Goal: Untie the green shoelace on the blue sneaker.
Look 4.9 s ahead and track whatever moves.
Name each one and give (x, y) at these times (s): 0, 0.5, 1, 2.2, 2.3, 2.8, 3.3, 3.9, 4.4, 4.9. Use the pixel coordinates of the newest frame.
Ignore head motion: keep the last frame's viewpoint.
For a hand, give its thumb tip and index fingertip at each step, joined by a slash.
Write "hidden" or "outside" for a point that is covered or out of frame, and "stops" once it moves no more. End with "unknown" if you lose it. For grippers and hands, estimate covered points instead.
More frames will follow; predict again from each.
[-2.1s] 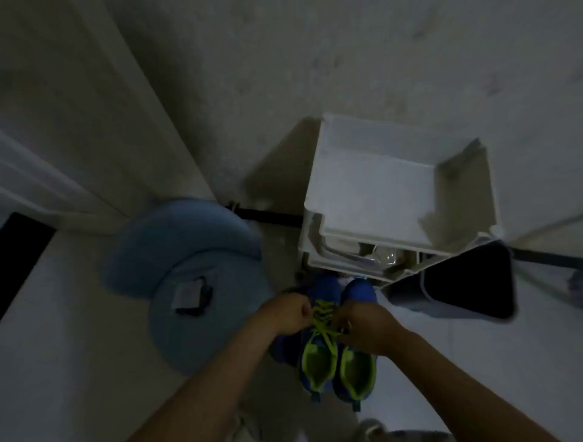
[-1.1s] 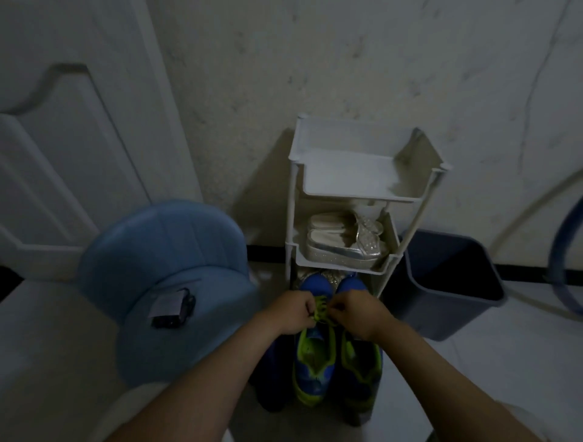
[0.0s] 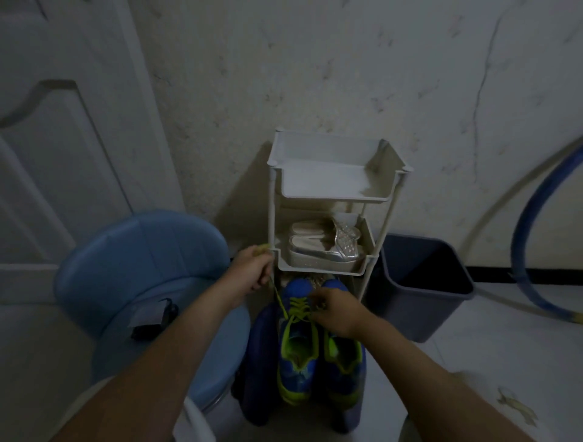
neon green shoelace: (297, 309) (298, 309) (311, 311) (293, 310) (293, 310) (295, 311) (296, 304) (289, 314) (295, 306) (305, 306)
left hand: (269, 257)/(271, 262) (290, 306)/(298, 295) (304, 321)/(306, 312) (280, 288)/(278, 292) (280, 289)/(281, 292) (299, 296)/(300, 303) (299, 308)/(307, 299) (251, 285)/(248, 289) (291, 326)/(291, 311) (298, 315)/(295, 319)
right hand: (312, 315)/(308, 299) (312, 320)/(306, 310) (323, 297)/(321, 300) (305, 317)/(306, 312) (302, 313)/(307, 314) (299, 312)/(316, 318) (300, 312)/(307, 318) (303, 314)/(298, 311) (294, 317)/(296, 310) (309, 309)/(301, 298)

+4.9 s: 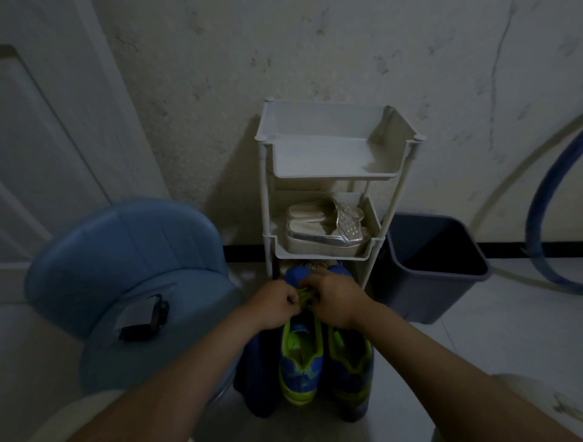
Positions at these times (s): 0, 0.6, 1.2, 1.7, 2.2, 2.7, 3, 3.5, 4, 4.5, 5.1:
neon green shoelace: (305, 298) (307, 296) (305, 296) (301, 296) (307, 296) (307, 299) (307, 296) (296, 298) (296, 299) (291, 301) (288, 299)
left hand: (298, 308)/(295, 313) (300, 310)/(298, 308) (300, 311)/(296, 309) (301, 312)/(297, 311) (294, 310)/(298, 305) (301, 304)/(305, 297) (301, 299)/(302, 300) (288, 296)/(297, 296) (283, 289)/(289, 296) (291, 284)/(295, 289) (283, 275)/(294, 267)
right hand: (310, 302)/(300, 289) (322, 283)/(315, 272) (325, 262)/(323, 265) (301, 303)/(302, 300) (343, 260)/(334, 259) (318, 299)/(311, 295) (311, 298)/(318, 298) (308, 307)/(303, 303) (308, 308)/(307, 304) (293, 293)/(302, 304) (303, 303)/(307, 303)

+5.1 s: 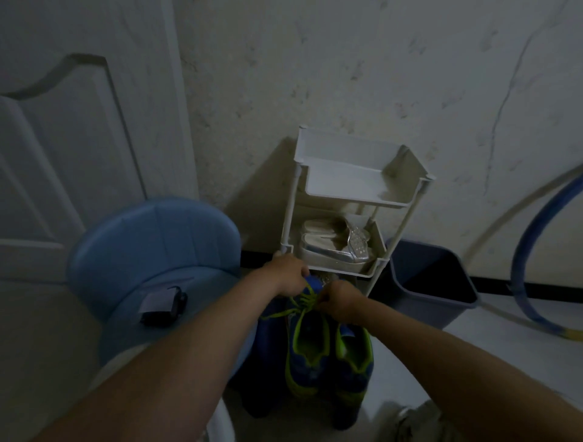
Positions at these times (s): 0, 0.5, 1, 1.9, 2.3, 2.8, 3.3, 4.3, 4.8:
left hand: (302, 280)/(311, 275) (316, 296)/(311, 296) (297, 262)/(292, 264) (296, 253)/(294, 261) (310, 302)/(305, 304) (269, 275)/(263, 281) (307, 323)/(304, 306) (308, 311)/(300, 308) (309, 303)/(304, 305)
right hand: (316, 308)/(318, 309) (313, 298)/(323, 307) (318, 311)/(313, 307) (316, 306)/(315, 305) (312, 303)/(313, 304) (314, 307)/(307, 304) (305, 306)/(308, 300) (322, 286)/(322, 291) (317, 292)/(312, 288)

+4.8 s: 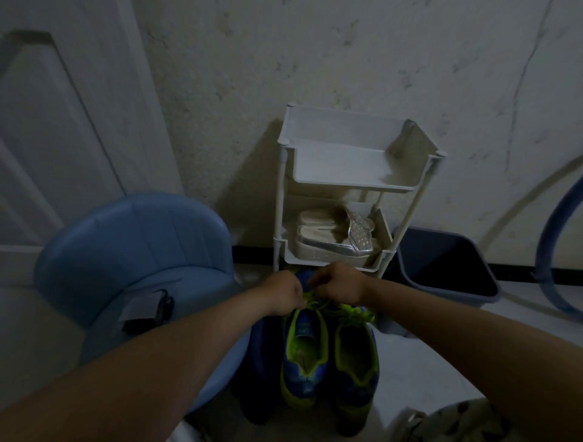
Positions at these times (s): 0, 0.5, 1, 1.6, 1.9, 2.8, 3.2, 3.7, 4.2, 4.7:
left hand: (304, 304)/(299, 306) (306, 305)/(300, 309) (309, 256)/(313, 257) (305, 295)/(301, 297) (307, 278)/(302, 285) (308, 291)/(305, 296) (307, 303)/(303, 304) (300, 312)/(307, 296) (305, 304)/(302, 307) (300, 295)/(297, 299)
right hand: (314, 291)/(308, 287) (327, 272)/(329, 279) (307, 288)/(318, 290) (308, 266)/(314, 277) (318, 270)/(327, 278) (333, 279)/(339, 273) (312, 294)/(317, 293) (351, 282)/(354, 277) (321, 302)/(326, 298) (308, 315)/(316, 306)

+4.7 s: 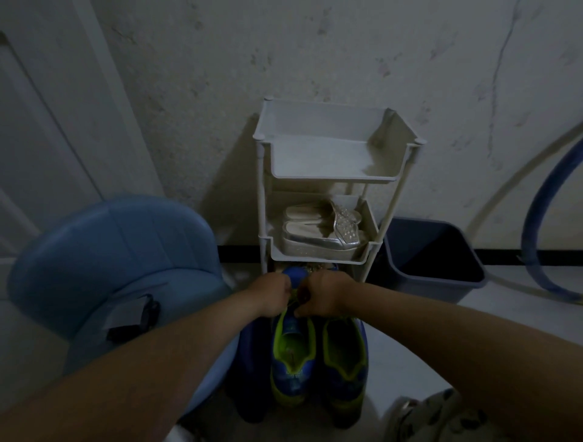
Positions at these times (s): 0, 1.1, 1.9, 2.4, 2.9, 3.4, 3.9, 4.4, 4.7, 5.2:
neon green shoelace: (293, 297) (287, 294) (283, 294) (284, 304) (281, 295) (281, 303) (280, 295) (283, 304) (280, 296) (285, 302)
left hand: (287, 292)/(285, 297) (273, 279)/(274, 281) (266, 259)/(266, 264) (290, 295)/(292, 293) (267, 268)/(270, 261) (288, 288)/(292, 289) (269, 252)/(262, 254) (284, 285)/(279, 290) (273, 253)/(270, 254) (286, 292)/(283, 298)
right hand: (295, 312)/(303, 303) (297, 297)/(302, 292) (296, 299)/(301, 297) (295, 295)/(299, 300) (295, 302)/(296, 301) (292, 293)/(295, 300) (294, 301)/(296, 301) (291, 297)/(293, 298) (293, 302)/(295, 298) (295, 296)/(295, 299)

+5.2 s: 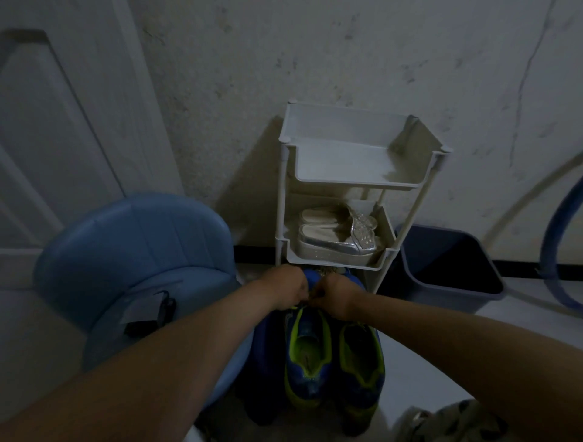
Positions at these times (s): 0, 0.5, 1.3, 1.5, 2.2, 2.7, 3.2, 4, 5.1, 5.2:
neon green shoelace: (302, 305) (289, 302) (313, 298) (311, 298) (315, 296) (314, 299) (311, 295) (310, 290) stops
left hand: (303, 295)/(299, 300) (266, 293)/(263, 285) (302, 314)/(305, 302) (303, 302)/(300, 305) (305, 301)/(301, 304) (306, 303)/(297, 306) (308, 287)/(303, 295) (319, 249)/(319, 255) (316, 260)/(310, 271) (309, 275)/(312, 275)
right hand: (311, 299)/(311, 302) (309, 304)/(305, 302) (322, 291)/(322, 291) (319, 294)/(314, 295) (330, 282)/(329, 284) (310, 290)/(313, 292) (329, 269)/(320, 272) (310, 287)/(316, 291) stops

